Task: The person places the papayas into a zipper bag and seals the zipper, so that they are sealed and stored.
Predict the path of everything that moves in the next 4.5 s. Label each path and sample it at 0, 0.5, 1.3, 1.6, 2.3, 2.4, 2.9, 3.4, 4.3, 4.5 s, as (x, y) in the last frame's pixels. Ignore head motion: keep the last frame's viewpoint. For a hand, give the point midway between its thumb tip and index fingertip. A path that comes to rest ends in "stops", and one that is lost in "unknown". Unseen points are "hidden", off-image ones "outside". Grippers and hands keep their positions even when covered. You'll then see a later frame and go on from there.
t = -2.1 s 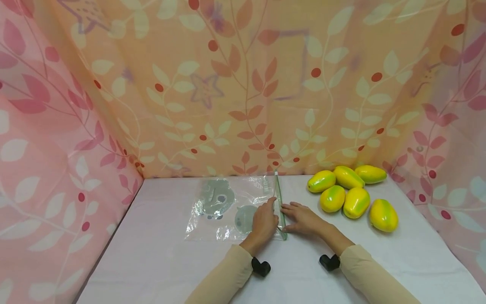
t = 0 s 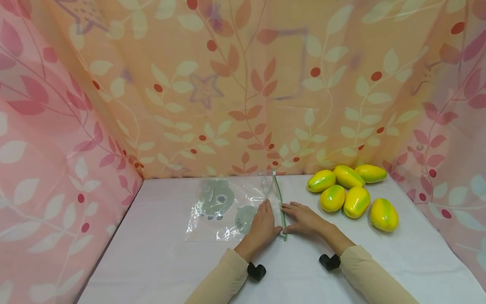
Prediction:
right hand: (282, 221) (285, 217) (315, 199) (331, 194) (370, 197) (375, 199) (386, 208) (388, 212) stops

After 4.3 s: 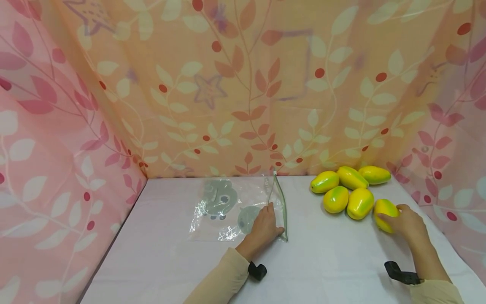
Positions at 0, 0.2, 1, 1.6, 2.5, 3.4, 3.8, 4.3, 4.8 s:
yellow-green papaya: (387, 216) (388, 216) (390, 211) (381, 200) (341, 195) (319, 194) (307, 196) (295, 199) (287, 199)
right hand: (391, 213) (392, 214) (397, 208) (387, 198) (343, 190) (320, 191) (308, 194) (294, 196) (286, 197)

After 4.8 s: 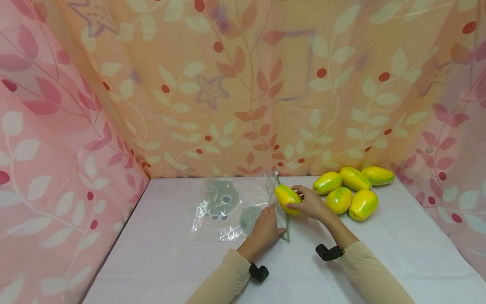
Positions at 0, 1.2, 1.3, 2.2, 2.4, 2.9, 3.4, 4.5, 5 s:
yellow-green papaya: (289, 199) (283, 198) (283, 198) (283, 198) (283, 199) (283, 199) (283, 200) (273, 195) (270, 193)
left hand: (279, 219) (278, 218) (277, 217) (272, 210) (272, 210) (272, 213) (273, 209) (275, 203) (275, 202)
right hand: (288, 197) (281, 196) (281, 196) (282, 196) (282, 196) (283, 197) (285, 197) (278, 195) (278, 194)

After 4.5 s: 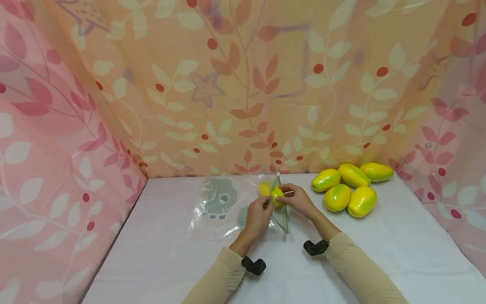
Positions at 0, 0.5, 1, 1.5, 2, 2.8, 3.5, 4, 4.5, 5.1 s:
yellow-green papaya: (271, 193) (268, 192) (262, 189) stops
right hand: (276, 193) (276, 192) (273, 191) (282, 188) (294, 188) (323, 189) (354, 194) (359, 206) (364, 209) (368, 211)

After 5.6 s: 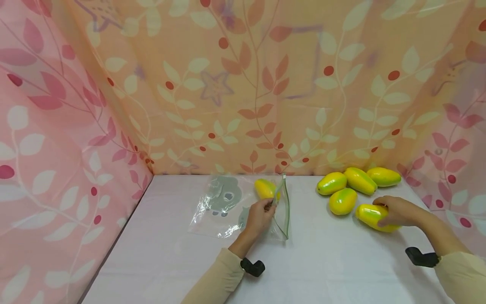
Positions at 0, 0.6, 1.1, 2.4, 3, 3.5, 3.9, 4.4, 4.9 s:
yellow-green papaya: (377, 217) (364, 206) (351, 203) (314, 200) (302, 202) (294, 203) (293, 203) (290, 202) (282, 198)
right hand: (377, 216) (363, 204) (350, 200) (312, 196) (299, 197) (290, 198) (290, 200) (293, 203) (288, 201)

